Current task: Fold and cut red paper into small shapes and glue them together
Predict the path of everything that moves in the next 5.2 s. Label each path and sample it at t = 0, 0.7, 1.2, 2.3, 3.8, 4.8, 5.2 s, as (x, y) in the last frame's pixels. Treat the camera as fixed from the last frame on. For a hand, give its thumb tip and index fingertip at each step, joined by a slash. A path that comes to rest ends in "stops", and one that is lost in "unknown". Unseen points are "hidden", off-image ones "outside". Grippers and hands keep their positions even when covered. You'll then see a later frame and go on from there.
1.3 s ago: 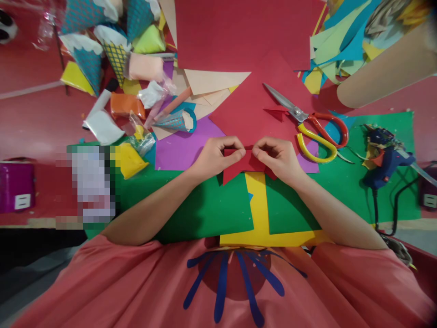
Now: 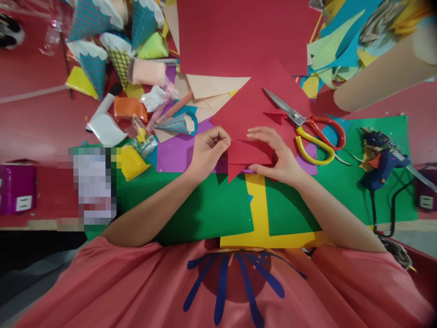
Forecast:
small folded red paper: (246, 155) (249, 154) (251, 151) (256, 150) (246, 162) (234, 167) (237, 171)
scissors with red and yellow handles: (302, 125) (302, 125) (302, 125) (302, 125) (302, 120) (316, 173) (302, 174)
left hand: (227, 142)/(225, 147) (237, 146)/(230, 142) (244, 157)/(248, 148) (250, 164)/(251, 160) (243, 156)/(250, 137) (229, 164)/(232, 143) (230, 169)/(237, 147)
right hand: (248, 167)/(244, 139) (268, 142)/(262, 145) (271, 132)/(270, 137) (285, 123)/(278, 130) (305, 133)/(305, 111) (311, 192)/(311, 166) (298, 192)/(296, 165)

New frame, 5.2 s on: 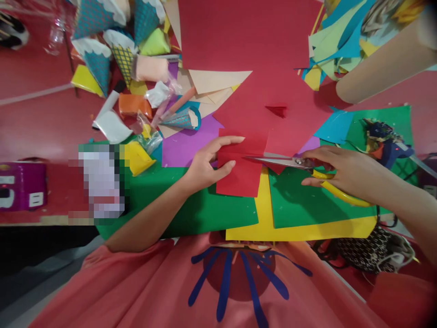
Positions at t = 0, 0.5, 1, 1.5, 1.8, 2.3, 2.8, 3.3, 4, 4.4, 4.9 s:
small folded red paper: (241, 164) (242, 165) (242, 165) (242, 165) (242, 165) (243, 166) (244, 169) (245, 170) (245, 170) (246, 171) (248, 173)
scissors with red and yellow handles: (306, 165) (304, 164) (304, 165) (305, 166) (306, 167) (307, 168) (302, 169) (299, 171) stops
left hand: (234, 162)/(241, 139) (234, 163)/(241, 140) (234, 164)/(242, 141) (234, 164)/(243, 142) (237, 165)/(244, 140) (238, 166)/(246, 139) (240, 168)/(249, 142) (240, 169)/(252, 145) (240, 169)/(251, 144) (242, 170)/(253, 146) (242, 167)/(251, 138)
right hand: (302, 183)/(300, 158) (300, 182)/(296, 157) (301, 182)/(297, 158) (301, 182)/(296, 157) (300, 181)/(298, 162) (303, 183)/(298, 165) (299, 187)/(293, 165) (292, 185)/(290, 166) (291, 188)/(288, 167) (288, 190)/(286, 171) (290, 187)/(291, 170)

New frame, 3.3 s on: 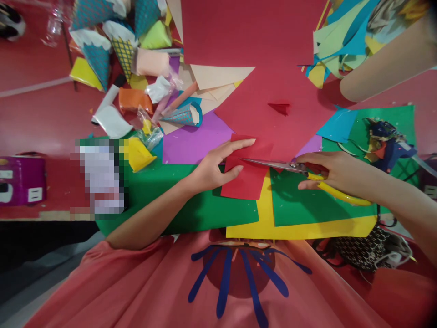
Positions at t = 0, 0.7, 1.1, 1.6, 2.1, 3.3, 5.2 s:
small folded red paper: (247, 168) (247, 168) (248, 169) (250, 171) (250, 174) (249, 176) (245, 163)
scissors with red and yellow handles: (300, 169) (299, 170) (297, 171) (299, 171) (301, 171) (295, 171) (313, 127)
left hand: (242, 167)/(255, 142) (241, 166)/(254, 141) (244, 168)/(255, 144) (244, 165)/(253, 136) (245, 166)/(254, 135) (246, 166)/(252, 133) (236, 153)/(246, 134)
right hand: (294, 184)/(291, 165) (293, 187)/(289, 166) (290, 188)/(288, 170) (292, 186)/(292, 168) (295, 187)/(292, 165) (287, 185)/(287, 171) (341, 76)/(377, 26)

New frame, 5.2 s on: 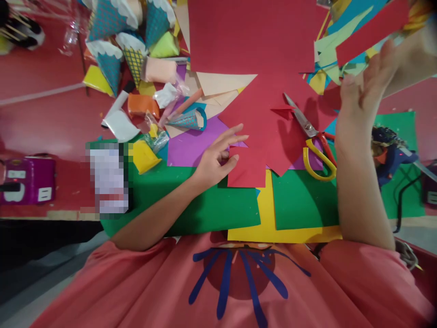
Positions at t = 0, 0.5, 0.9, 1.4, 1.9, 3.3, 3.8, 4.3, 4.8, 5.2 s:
small folded red paper: (247, 167) (250, 154) (258, 143) (255, 154) (259, 148) (261, 154) (267, 155) (263, 159) (261, 154) (255, 151)
red paper strip: (372, 32) (359, 59) stops
left hand: (238, 156)/(248, 138) (246, 150)/(244, 119) (257, 143)/(253, 136) (246, 144)/(248, 143) (249, 142)/(247, 137) (257, 160)/(258, 131) (245, 162)/(263, 155) (252, 166)/(253, 164) (254, 157)/(243, 160) (251, 153)/(239, 156)
right hand: (340, 84)/(373, 39) (256, 145)/(260, 133) (263, 138)/(268, 134) (269, 150)/(256, 149) (285, 127)/(280, 144) (260, 145)/(262, 149) (269, 135)/(269, 144) (261, 143)/(270, 153) (265, 141)/(269, 156) (254, 157)/(263, 149)

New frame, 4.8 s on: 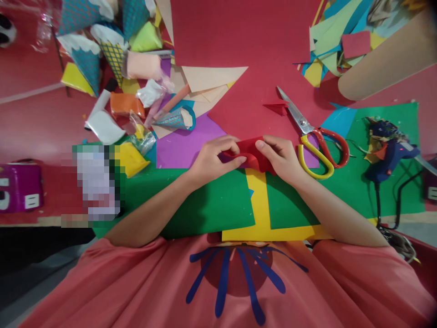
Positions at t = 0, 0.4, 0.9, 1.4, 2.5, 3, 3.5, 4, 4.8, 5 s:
small folded red paper: (253, 154) (246, 151) (246, 153) (238, 153) (232, 148) (233, 152) (233, 151) (233, 149) (255, 152) (253, 151)
left hand: (246, 157)/(235, 160) (243, 153)/(230, 156) (254, 158)/(246, 145) (245, 151)/(239, 149) (241, 145)/(232, 150) (242, 152)/(236, 157) (244, 149)/(232, 156) (247, 155)/(232, 142) (246, 161)/(238, 156) (249, 159)/(235, 158)
right hand: (255, 140)/(261, 155) (245, 157)/(255, 149) (252, 144)/(264, 149) (247, 149)/(255, 155) (253, 146)/(257, 148) (247, 150)/(251, 153) (248, 150)/(255, 154) (248, 150)/(253, 151) (259, 142)/(264, 146) (259, 140)/(261, 144)

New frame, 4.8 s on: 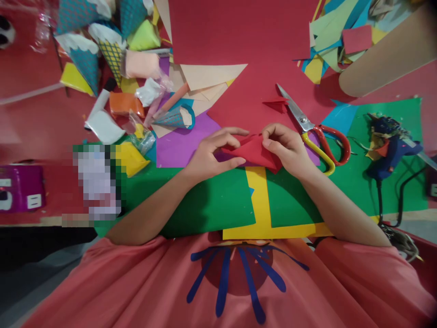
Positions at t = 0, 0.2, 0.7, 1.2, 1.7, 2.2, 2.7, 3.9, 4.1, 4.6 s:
small folded red paper: (254, 150) (253, 149) (246, 142) (243, 151) (242, 155) (242, 155) (241, 155) (244, 162) (247, 169) (248, 171)
left hand: (245, 159)/(237, 154) (248, 157)/(235, 157) (245, 147)/(228, 153) (243, 146)/(239, 137) (244, 145)/(241, 144) (243, 145)/(243, 143) (240, 143)/(239, 147) (244, 149)/(241, 157) (248, 158)/(242, 167) (249, 160)/(242, 167)
right hand: (259, 140)/(263, 144) (258, 138)/(260, 142) (252, 144)/(263, 150) (246, 154)/(261, 157) (246, 156)/(260, 159) (246, 155)/(258, 158) (244, 155)/(257, 159) (247, 153)/(257, 158) (246, 154)/(250, 159) (247, 153)/(250, 159)

